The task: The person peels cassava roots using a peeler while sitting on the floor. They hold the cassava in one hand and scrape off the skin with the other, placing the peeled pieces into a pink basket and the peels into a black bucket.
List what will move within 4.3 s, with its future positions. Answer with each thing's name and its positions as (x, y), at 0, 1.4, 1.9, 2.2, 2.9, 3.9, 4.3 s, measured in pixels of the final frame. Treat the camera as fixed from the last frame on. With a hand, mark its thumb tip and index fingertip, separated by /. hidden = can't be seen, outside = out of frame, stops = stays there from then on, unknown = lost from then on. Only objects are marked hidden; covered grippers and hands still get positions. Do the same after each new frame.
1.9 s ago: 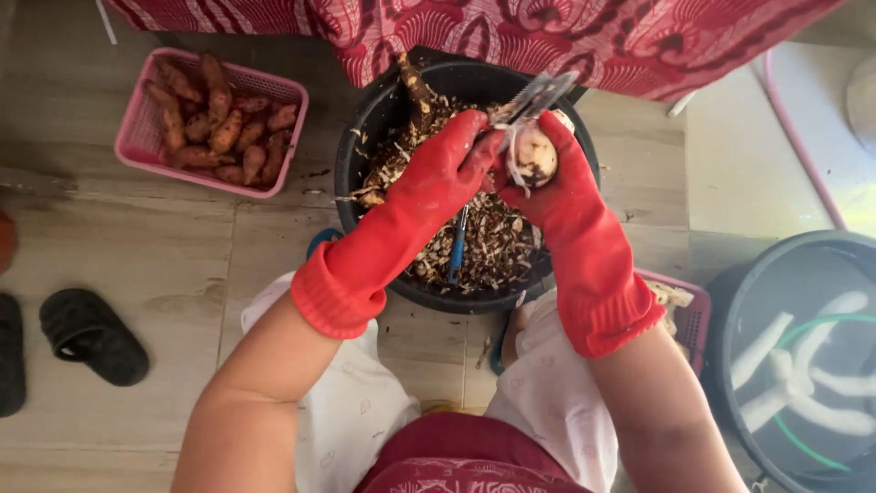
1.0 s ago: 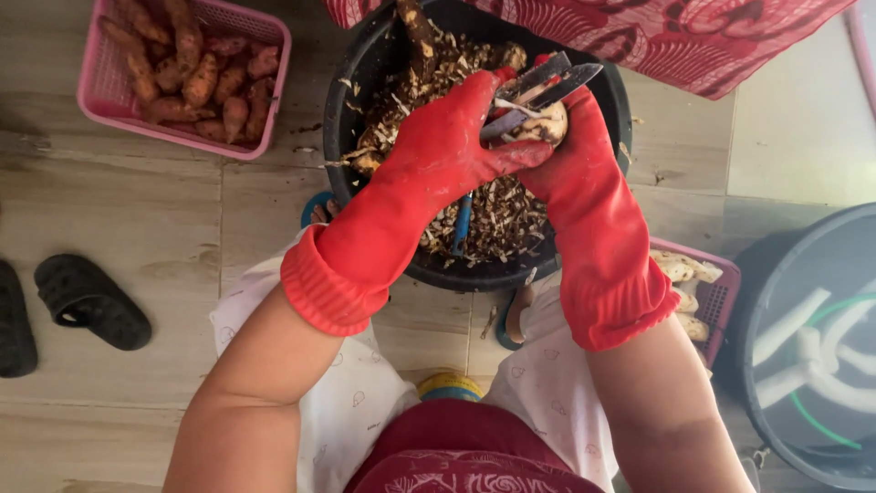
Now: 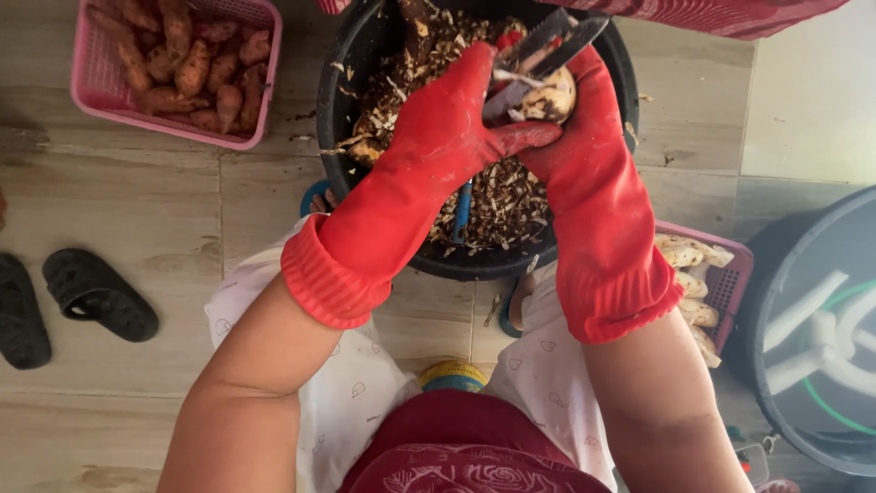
peeled white cassava root: (550, 96) (558, 75) (556, 87) (554, 82) (553, 77) (500, 58) (505, 90)
yellow-handled knife: (511, 93) (491, 82) (506, 83) (519, 95) (527, 110) (433, 12) (421, 26)
left hand: (549, 144)/(514, 57) (526, 123)/(488, 81) (540, 130)/(511, 65) (543, 132)/(516, 66) (544, 125)/(514, 105) (441, 28)/outside (464, 54)/outside
right hand: (560, 51)/(547, 42) (500, 104)/(537, 45) (499, 116)/(535, 54) (577, 57)/(554, 49) (570, 62)/(549, 52) (490, 157)/(504, 61) (534, 138)/(514, 54)

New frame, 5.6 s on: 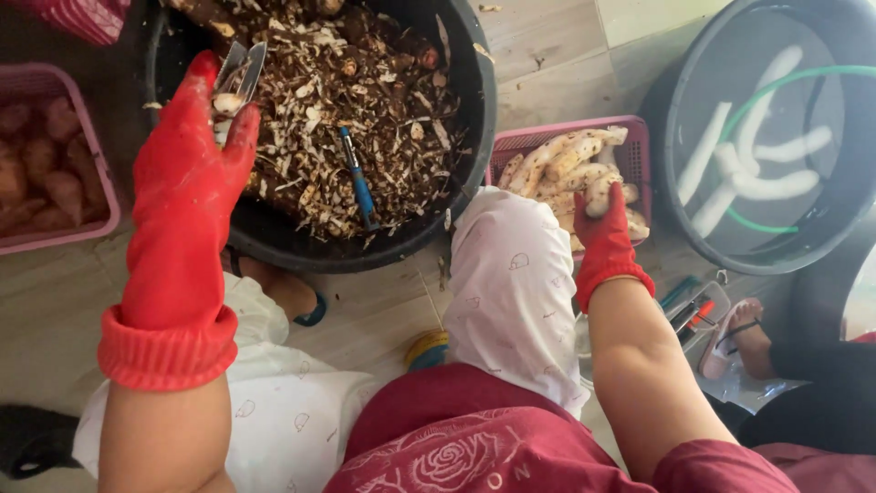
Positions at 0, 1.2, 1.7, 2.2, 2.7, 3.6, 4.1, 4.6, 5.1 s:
yellow-handled knife: (230, 99) (195, 166) (193, 161) (207, 171) (153, 103) (274, 11) outside (202, 56) (152, 9)
long brown cassava root: (203, 14) (203, 14) (203, 14) outside (191, 25) (309, 42) (319, 22) outside outside
left hand: (248, 123)/(203, 68) (178, 167)/(135, 129) (168, 159)/(120, 111) (176, 172)/(130, 118) (130, 152)/(76, 68) (351, 51)/outside (343, 27)/outside (228, 65)/(140, 23) (301, 88)/outside
right hand: (578, 198)/(606, 184) (268, 55)/(266, 18) (276, 149)/(246, 102) (211, 18)/outside (205, 61)/(178, 29) (329, 73)/(318, 19) (352, 41)/(337, 4) outside outside

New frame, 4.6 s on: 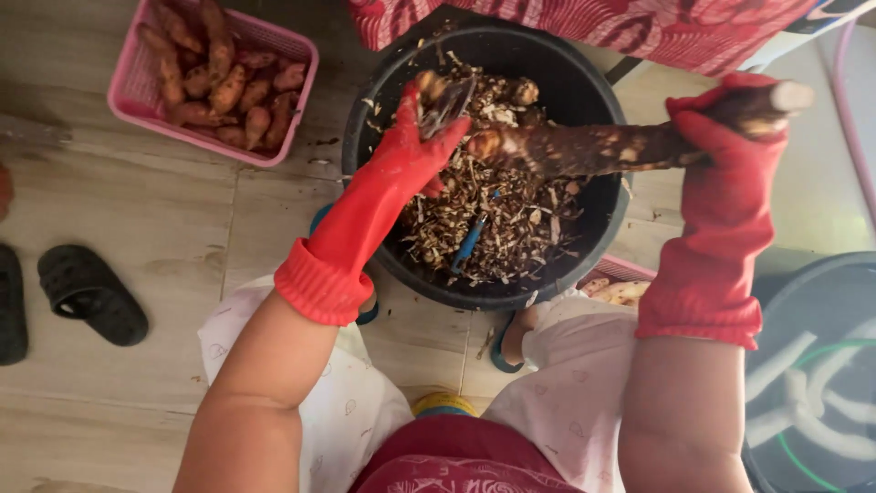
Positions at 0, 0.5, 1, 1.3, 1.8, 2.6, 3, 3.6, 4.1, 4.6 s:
yellow-handled knife: (441, 112) (481, 88) (476, 86) (481, 68) (429, 108) (417, 150) stops
long brown cassava root: (623, 145) (642, 132) (632, 131) (625, 130) (628, 133) (579, 142) (561, 162) (480, 191) (474, 201) (475, 197)
blue peeler: (469, 241) (469, 241) (469, 241) (469, 241) (469, 241) (466, 222) (438, 192) (466, 224) (416, 171) (424, 170)
left hand: (463, 127)/(413, 76) (535, 170)/(488, 9) (521, 144)/(483, 19) (503, 118)/(474, 35) (451, 89)/(450, 39) (454, 252)/(445, 249) (429, 218)/(431, 214) (444, 251)/(441, 244) (411, 191)/(400, 190) (409, 194)/(399, 193)
right hand: (690, 127)/(733, 83) (719, 117)/(765, 83) (711, 115)/(756, 82) (700, 115)/(747, 81) (698, 115)/(735, 80) (611, 146)/(646, 117) (594, 155)/(627, 136) (493, 208)/(515, 203) (492, 212)/(513, 209) (487, 215)/(503, 209)

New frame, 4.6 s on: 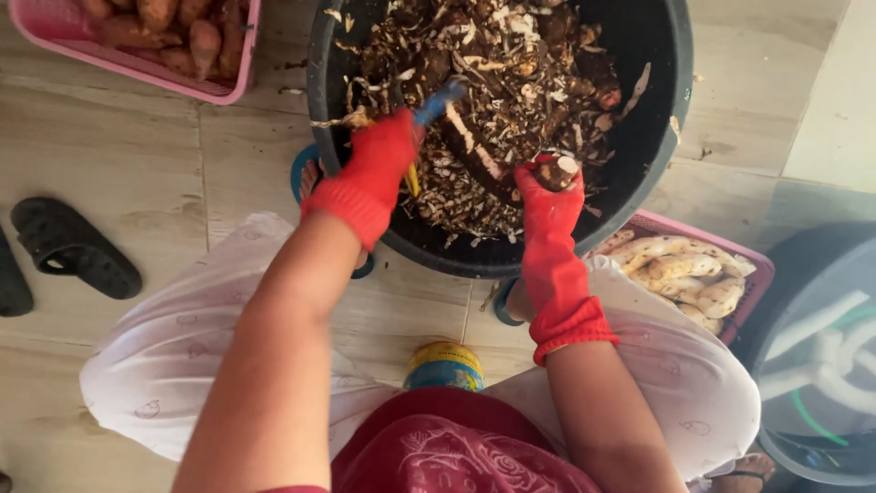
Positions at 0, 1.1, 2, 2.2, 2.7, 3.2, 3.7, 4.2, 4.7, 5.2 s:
long brown cassava root: (498, 170) (483, 155) (474, 161) (475, 161) (471, 174) (475, 175) (471, 171) (485, 176) (498, 168) (492, 175)
blue peeler: (437, 104) (479, 168) (424, 110) (454, 116) (413, 123) (419, 112) (415, 115) (475, 166) (477, 147) (445, 110)
left hand: (418, 133)/(408, 129) (444, 192)/(441, 176) (420, 132)/(399, 136) (454, 154)/(434, 164) (415, 134)/(393, 131) (418, 132)/(401, 133) (411, 138)/(399, 142) (452, 188)/(442, 182) (461, 178)/(444, 174) (440, 125)/(423, 129)
right hand: (516, 168)/(538, 159) (494, 186)/(509, 174) (460, 200)/(470, 201) (456, 208)/(470, 208) (439, 233)/(459, 223) (475, 239)/(482, 200) (459, 207)/(483, 204) (477, 203)/(495, 189) (476, 199)/(500, 183) (472, 203)/(505, 183)

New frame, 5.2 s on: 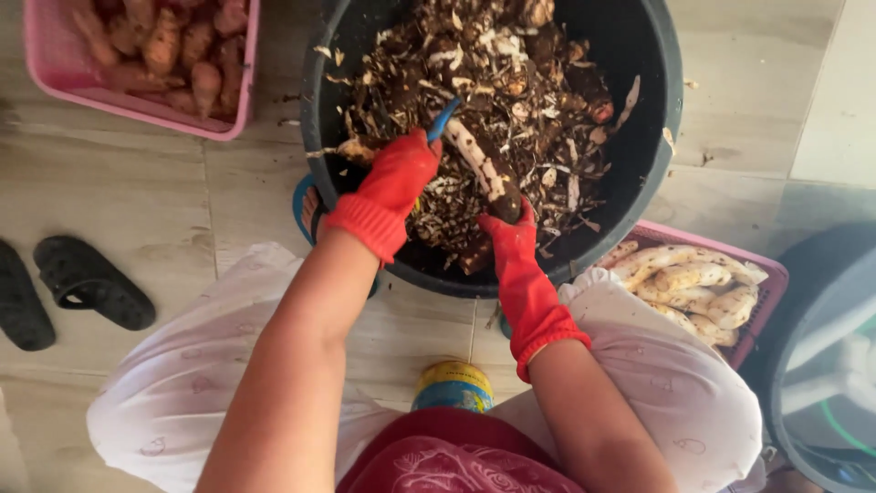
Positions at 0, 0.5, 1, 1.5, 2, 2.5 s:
blue peeler: (442, 120) (422, 126) (419, 130) (478, 185) (467, 159) (458, 144)
left hand: (437, 138)/(420, 141) (433, 151)/(413, 151) (428, 135)/(420, 158) (453, 196)/(448, 187) (458, 191)/(439, 189) (453, 175)/(429, 189)

